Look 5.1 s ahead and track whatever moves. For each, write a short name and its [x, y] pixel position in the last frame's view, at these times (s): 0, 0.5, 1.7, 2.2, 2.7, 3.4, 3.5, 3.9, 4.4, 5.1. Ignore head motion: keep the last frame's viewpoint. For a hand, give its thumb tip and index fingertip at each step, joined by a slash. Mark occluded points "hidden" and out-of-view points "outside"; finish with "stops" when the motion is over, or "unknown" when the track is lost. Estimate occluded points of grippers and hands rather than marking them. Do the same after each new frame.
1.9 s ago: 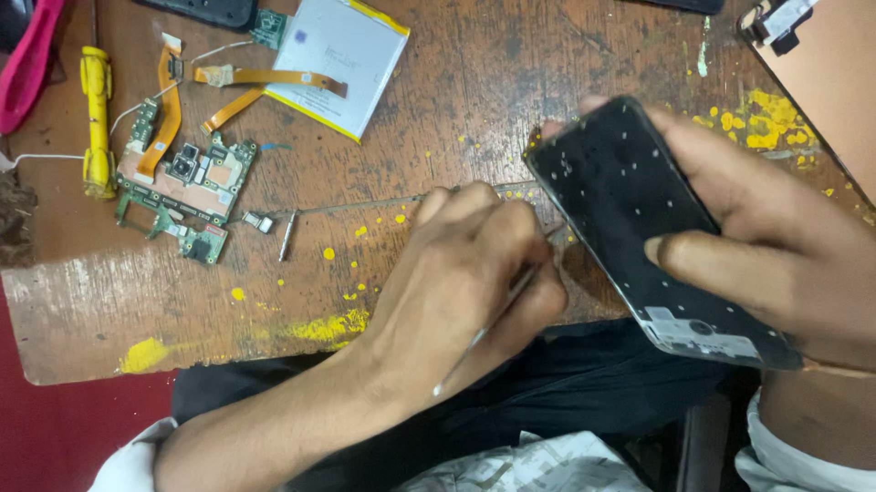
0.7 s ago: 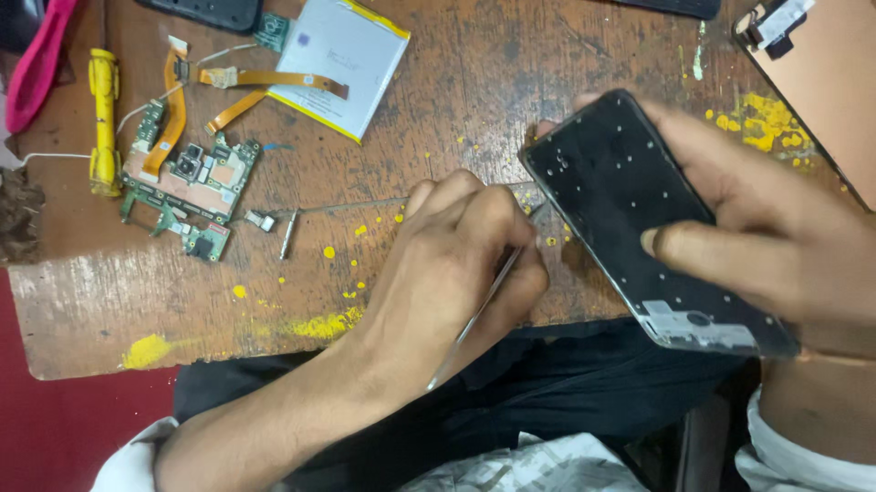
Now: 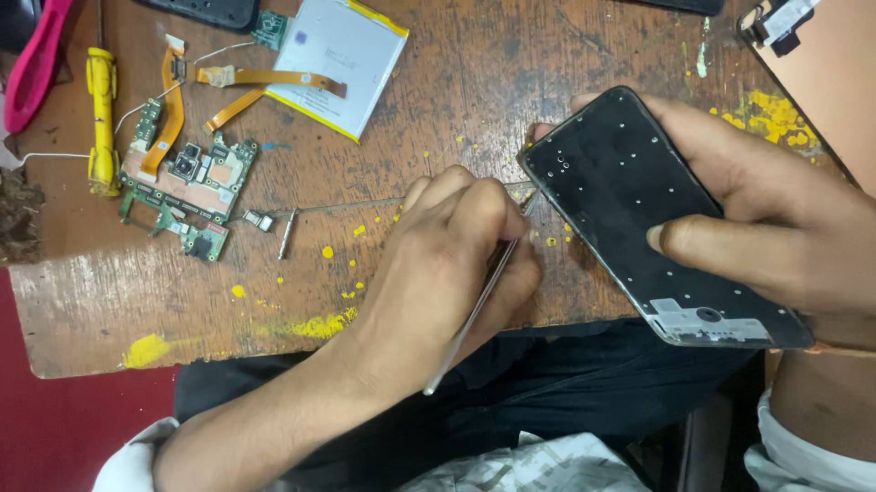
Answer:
black phone frame: [657, 219] [653, 219] [653, 219] [652, 218] [652, 219] [647, 219] [646, 223] [731, 196] [738, 199] [654, 245]
metal tweezers: [483, 294] [480, 299] [485, 302] [483, 300] [482, 303] [431, 319] [426, 322] [424, 324] [410, 317] [481, 336]
left hand: [532, 257]/[511, 238] [522, 263]/[507, 242] [525, 268]/[511, 248] [527, 258]/[505, 242] [529, 272]/[509, 251] [465, 226]/[449, 223] [455, 254]/[435, 235] [472, 244]/[454, 209] [446, 243]/[439, 211] [530, 286]/[518, 267]
right hand: [677, 242]/[582, 138] [672, 243]/[584, 130] [673, 241]/[585, 131] [673, 240]/[581, 127] [675, 241]/[582, 131] [664, 249]/[598, 123] [672, 246]/[605, 124] [703, 247]/[658, 107] [687, 218]/[696, 135] [656, 248]/[616, 139]

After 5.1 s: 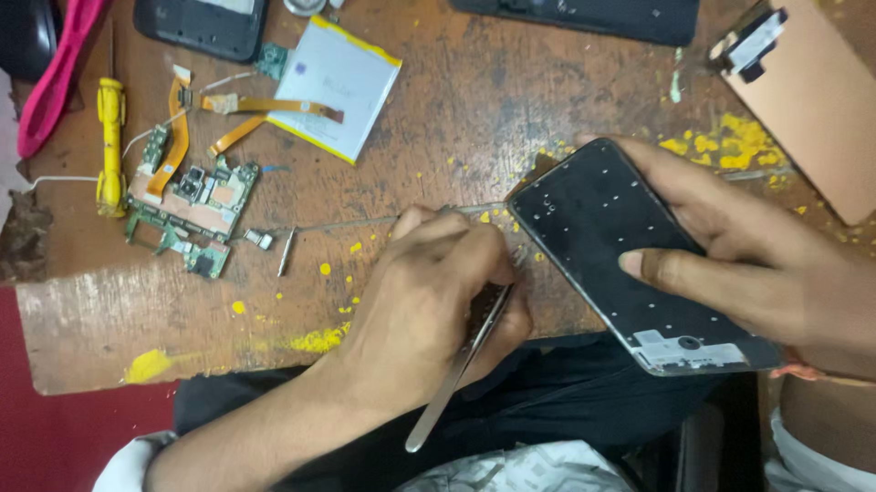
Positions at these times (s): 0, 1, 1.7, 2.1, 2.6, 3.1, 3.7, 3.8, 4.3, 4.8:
metal tweezers: [468, 350] [468, 331] [466, 326] [464, 329] [462, 329] [465, 328] [459, 324] [469, 327] [460, 321] [459, 319]
left hand: [515, 301]/[502, 283] [513, 293]/[499, 283] [508, 290]/[491, 269] [507, 292]/[492, 275] [508, 289]/[492, 271] [511, 291]/[492, 270] [505, 283]/[491, 268] [512, 290]/[493, 271] [514, 282]/[496, 270] [512, 279]/[495, 259]
right hand: [638, 262]/[599, 158] [631, 261]/[593, 143] [634, 262]/[598, 146] [636, 262]/[600, 148] [633, 264]/[594, 147] [628, 266]/[593, 148] [626, 267]/[591, 149] [624, 265]/[593, 150] [624, 269]/[588, 149] [619, 271]/[585, 157]

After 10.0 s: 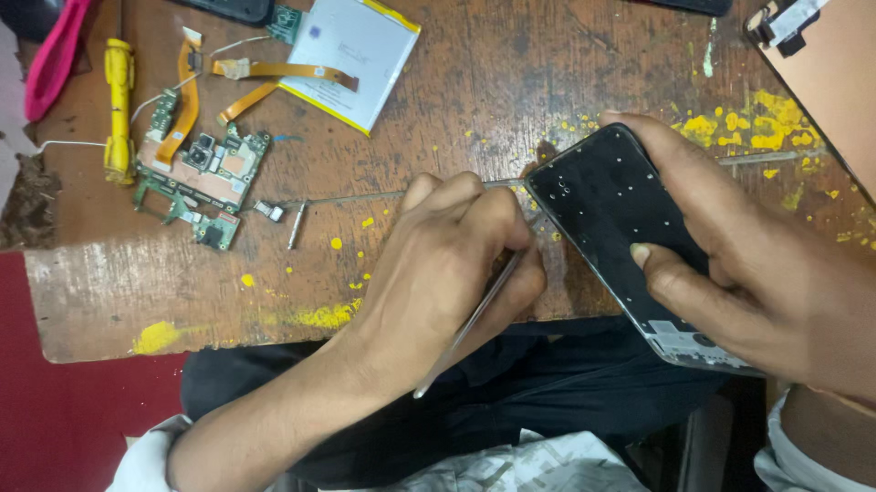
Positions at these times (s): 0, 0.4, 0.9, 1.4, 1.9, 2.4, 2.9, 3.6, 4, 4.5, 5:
left hand: [537, 270]/[516, 256] [535, 259]/[515, 236] [526, 277]/[514, 252] [513, 298]/[515, 275] [517, 287]/[508, 262] [528, 272]/[511, 256] [529, 276]/[511, 259] [535, 271]/[519, 254] [528, 269]/[508, 250] [531, 275]/[511, 253] [536, 283]/[513, 266]

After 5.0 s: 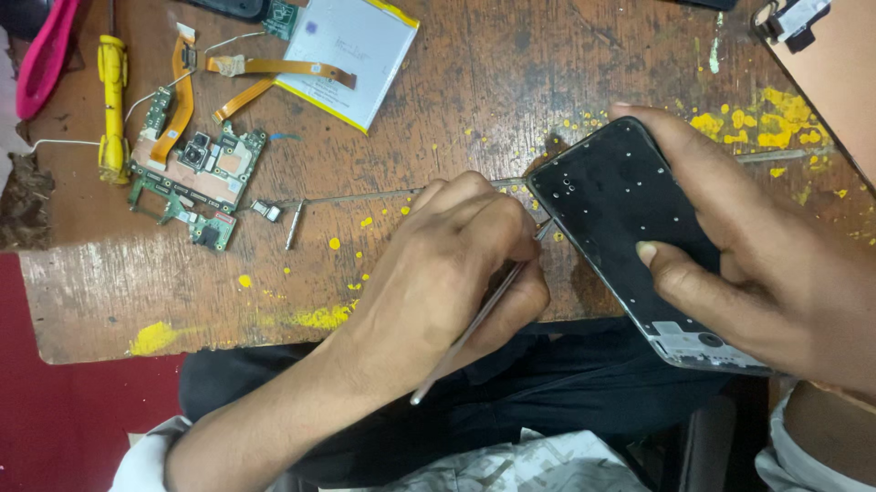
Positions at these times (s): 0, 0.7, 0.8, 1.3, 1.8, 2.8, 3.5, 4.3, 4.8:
black phone frame: [660, 246] [660, 246] [660, 245] [659, 245] [702, 296] outside [653, 268] [671, 255] [667, 256]
metal tweezers: [485, 310] [479, 309] [478, 303] [460, 297] [414, 286] [553, 350] [435, 349] [473, 332] [469, 327]
left hand: [536, 282]/[514, 265] [530, 270]/[509, 256] [529, 268]/[509, 245] [517, 257]/[498, 238] [488, 217]/[457, 221] [579, 373]/[589, 310] [508, 290]/[497, 264] [520, 288]/[502, 273] [520, 287]/[500, 267]
right hand: [643, 257]/[614, 124] [649, 257]/[618, 124] [650, 258]/[620, 126] [651, 261]/[622, 128] [637, 348]/[576, 281] [760, 391]/[780, 276] [674, 261]/[671, 156] [653, 250]/[600, 114] [654, 252]/[602, 122]

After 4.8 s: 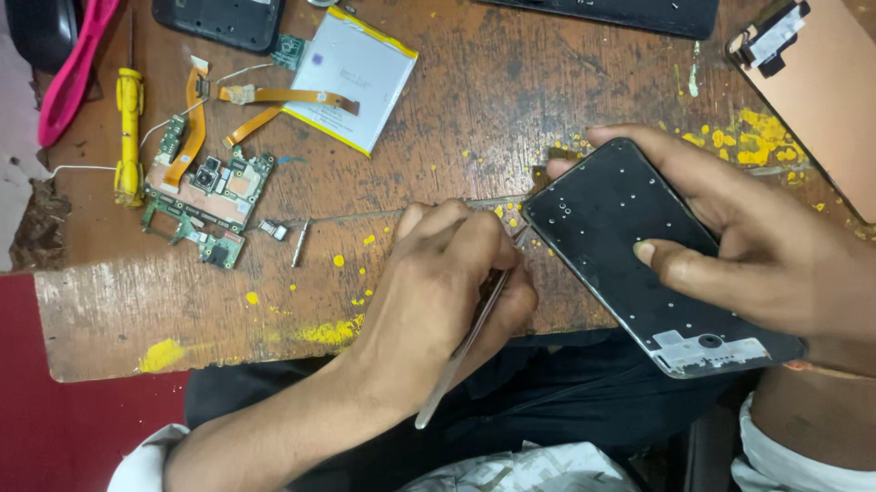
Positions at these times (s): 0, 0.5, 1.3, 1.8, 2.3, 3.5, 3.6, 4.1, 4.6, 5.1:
black phone frame: [657, 260] [654, 264] [652, 257] [653, 258] [647, 273] [642, 271] [647, 277] [647, 272] stops
metal tweezers: [475, 328] [477, 334] [476, 316] [462, 316] [466, 315] [465, 322] [476, 323] [478, 329] [481, 331] [492, 341]
left hand: [522, 290]/[504, 271] [523, 296]/[507, 274] [519, 268]/[501, 250] [508, 253]/[491, 242] [511, 272]/[494, 255] [521, 277]/[503, 256] [521, 286]/[504, 267] [526, 289]/[513, 274] [522, 297]/[517, 272] [528, 302]/[518, 282]
right hand: [645, 257]/[593, 139] [649, 266]/[604, 143] [646, 258]/[598, 137] [650, 265]/[600, 147] [640, 280]/[596, 158] [633, 279]/[589, 165] [632, 280]/[594, 166] [634, 275]/[591, 157] stops

